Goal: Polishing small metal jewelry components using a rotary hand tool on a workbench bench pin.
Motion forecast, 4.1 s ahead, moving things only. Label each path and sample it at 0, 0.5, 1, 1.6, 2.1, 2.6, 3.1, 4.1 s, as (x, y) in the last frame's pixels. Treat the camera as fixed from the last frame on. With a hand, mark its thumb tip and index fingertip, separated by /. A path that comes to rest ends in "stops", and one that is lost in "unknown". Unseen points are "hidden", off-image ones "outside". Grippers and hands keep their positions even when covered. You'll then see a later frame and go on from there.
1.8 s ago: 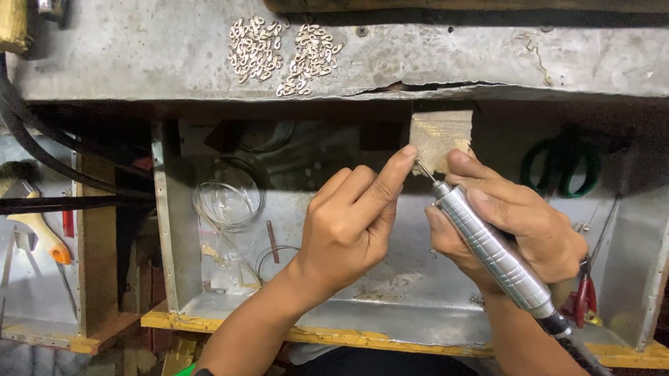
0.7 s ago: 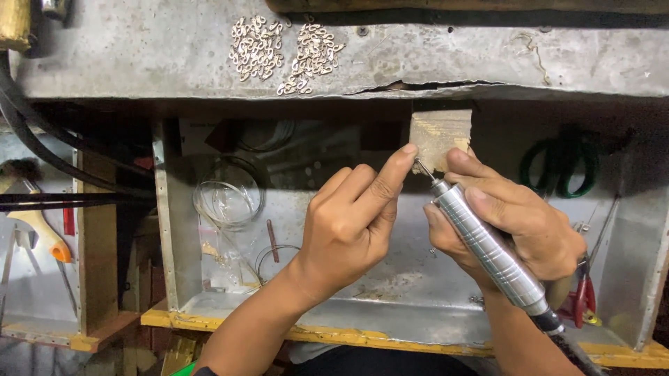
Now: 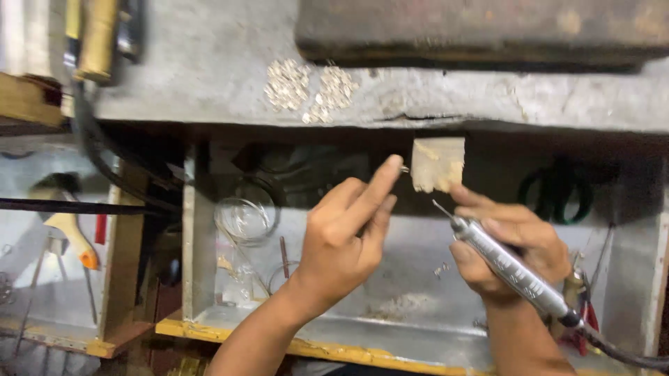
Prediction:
silver rotary handpiece: (512, 267) (560, 280) (577, 269) (525, 275) (446, 274) (463, 252) (485, 253) (508, 255)
dark metal tweezers: (368, 217) (299, 173) (443, 242) (416, 213) (361, 211) (370, 223) (404, 247) (390, 248)
small metal jewelry link: hidden hidden hidden hidden (400, 238) (416, 221) (437, 217) (427, 210)
left hand: (388, 198)/(394, 162) (323, 202)/(331, 158) (427, 261)/(430, 267) (426, 235)/(427, 234) (398, 232)/(396, 234) (391, 231)/(391, 179) (408, 249)/(425, 212) (411, 239)/(415, 208)
right hand: (453, 246)/(480, 219) (513, 254)/(543, 236) (530, 235)/(563, 222) (469, 232)/(491, 233) (395, 247)/(402, 238) (415, 221)/(421, 222) (441, 217)/(446, 222) (466, 219)/(480, 215)

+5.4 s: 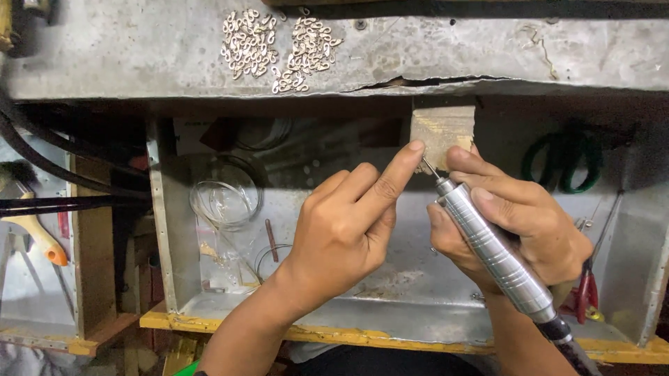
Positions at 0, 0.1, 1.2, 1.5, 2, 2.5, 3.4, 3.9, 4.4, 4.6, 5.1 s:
silver rotary handpiece: (497, 251) (498, 251) (501, 253) (494, 252) (498, 253) (541, 272) (596, 257) (572, 262) (464, 262) (460, 255) (489, 237)
dark metal tweezers: hidden hidden hidden hidden hidden (357, 220) (432, 223) (451, 231) (361, 188) (358, 188) (378, 208)
small metal jewelry link: (421, 164) (421, 164) (422, 164) (420, 163) (421, 163) (406, 148) hidden hidden hidden hidden hidden
small metal jewelry link: hidden hidden hidden hidden hidden hidden hidden hidden (405, 216) (402, 214) (435, 193)
left hand: (383, 189)/(417, 150) (383, 188)/(415, 150) (379, 189)/(415, 150) (382, 188)/(414, 150) (381, 187)/(417, 150) (381, 187)/(393, 143) (416, 240)/(421, 246) (427, 243)/(430, 256) (400, 211)/(402, 213) (396, 208)/(400, 213) (389, 218)/(382, 156)
right hand: (425, 204)/(473, 198) (428, 205)/(476, 199) (424, 201)/(477, 200) (422, 197)/(474, 203) (431, 204)/(483, 199) (474, 237)/(519, 220) (539, 220)/(585, 208) (510, 220)/(556, 210) (408, 217)/(411, 224) (403, 215)/(405, 219) (436, 194)/(445, 198)

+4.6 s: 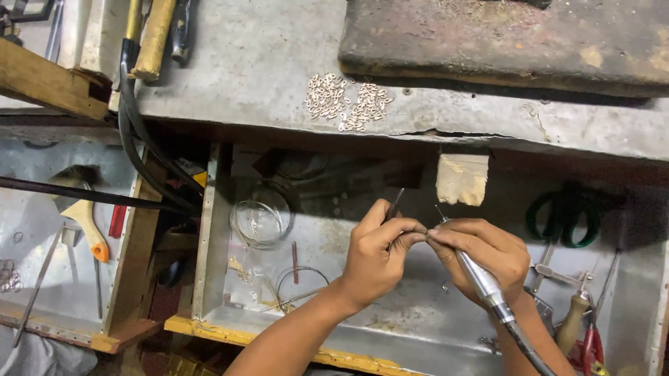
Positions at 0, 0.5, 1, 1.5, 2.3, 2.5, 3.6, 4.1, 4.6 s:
silver rotary handpiece: (476, 272) (500, 261) (510, 266) (539, 267) (511, 262) stops
dark metal tweezers: (392, 210) (405, 230) (430, 255) (420, 258) hidden hidden hidden hidden hidden
small metal jewelry link: (428, 234) (455, 221) (464, 228) (459, 222) (448, 188) stops
left hand: (422, 228)/(425, 233) (413, 240)/(412, 187) (434, 252)/(453, 223) (440, 252)/(448, 219) (409, 208)/(445, 178) stops
right hand: (428, 235)/(430, 238) (456, 222)/(463, 225) (464, 229)/(472, 232) (499, 235)/(518, 226) (450, 232)/(496, 216) (451, 227)/(495, 215) (458, 223)/(494, 208) (450, 222)/(493, 216) (448, 219)/(492, 216)

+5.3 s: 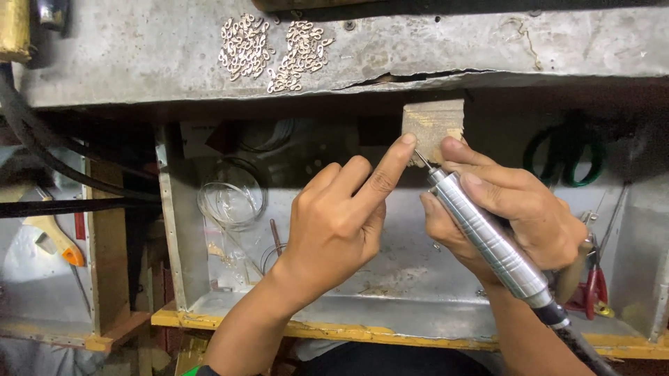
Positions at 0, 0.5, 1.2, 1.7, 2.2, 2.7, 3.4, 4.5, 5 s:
silver rotary handpiece: (489, 238) (516, 242) (603, 271) (586, 242) (543, 244) (459, 253) (485, 235) (548, 244) (490, 239)
dark metal tweezers: hidden (366, 218) (312, 179) (449, 225) (425, 191) (365, 200) (387, 209) (361, 218) hidden
small metal jewelry link: hidden hidden hidden hidden hidden (403, 208) (433, 196) (412, 159) (414, 150)
left hand: (366, 182)/(407, 144) (381, 186)/(406, 143) (353, 219)/(358, 197) (440, 241)/(437, 248) (418, 228)/(433, 216) (398, 207)/(400, 204) (395, 223)/(390, 155) (387, 188)/(402, 145) (384, 177)/(407, 139)
right hand: (417, 191)/(463, 188) (433, 199)/(484, 186) (550, 232)/(581, 209) (529, 203)/(568, 189) (486, 193)/(510, 196) (402, 211)/(409, 211) (426, 194)/(436, 197) (482, 199)/(535, 187) (433, 206)/(472, 186)

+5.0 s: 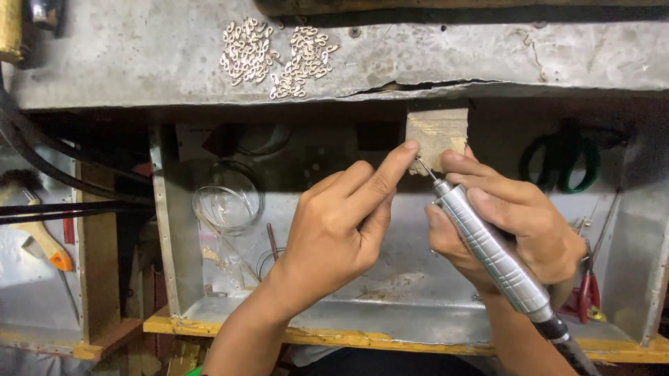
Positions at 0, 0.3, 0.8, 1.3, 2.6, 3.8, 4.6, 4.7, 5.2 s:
silver rotary handpiece: (493, 251) (492, 249) (496, 250) (505, 250) (571, 254) (459, 254) (476, 248) (478, 250) (511, 261)
dark metal tweezers: hidden hidden hidden hidden (438, 230) (356, 224) (390, 246) (391, 248) (380, 248)
small metal jewelry link: (434, 252) (434, 252) (434, 252) (434, 252) hidden (414, 209) (433, 204) (435, 205) (422, 191)
left hand: (386, 186)/(410, 149) (379, 188)/(412, 148) (379, 188)/(414, 147) (384, 186)/(413, 147) (437, 244)/(422, 252) (380, 219)/(380, 181) (393, 239)/(414, 207) (393, 239)/(414, 207) (399, 241)/(407, 202)
right hand: (434, 216)/(476, 198) (426, 201)/(474, 195) (423, 200)/(471, 196) (424, 201)/(477, 197) (512, 218)/(548, 203) (406, 216)/(408, 221) (425, 208)/(438, 217) (427, 211)/(440, 220) (470, 223)/(484, 222)

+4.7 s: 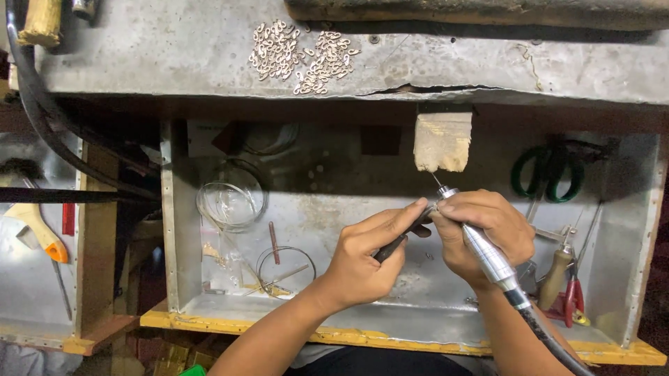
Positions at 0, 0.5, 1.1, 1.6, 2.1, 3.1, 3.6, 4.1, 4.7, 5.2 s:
silver rotary handpiece: (480, 242) (510, 252) (506, 240) (495, 236) (498, 234) (496, 235) (495, 236) (495, 238) (532, 259) (512, 252)
dark metal tweezers: (399, 238) (391, 236) hidden hidden hidden hidden hidden hidden (332, 169) (377, 202)
small metal jewelry link: (433, 209) (426, 198) (432, 163) (425, 162) (426, 161) (425, 162) (426, 164) (424, 164) (363, 107) hidden
left hand: (400, 232)/(423, 199) (409, 230)/(418, 193) (387, 184)/(424, 147) (389, 181)/(424, 148) (386, 178)/(422, 149) (387, 178)/(422, 149) (387, 179)/(421, 150) (386, 179)/(421, 150) (349, 158)/(352, 102) (389, 173)/(420, 138)
right hand: (432, 206)/(444, 214) (473, 217)/(485, 216) (435, 204)/(482, 186) (434, 203)/(477, 186) (432, 200)/(474, 186) (430, 193)/(470, 189) (427, 195)/(469, 186) (427, 202)/(470, 188) (476, 227)/(514, 212) (441, 209)/(488, 197)

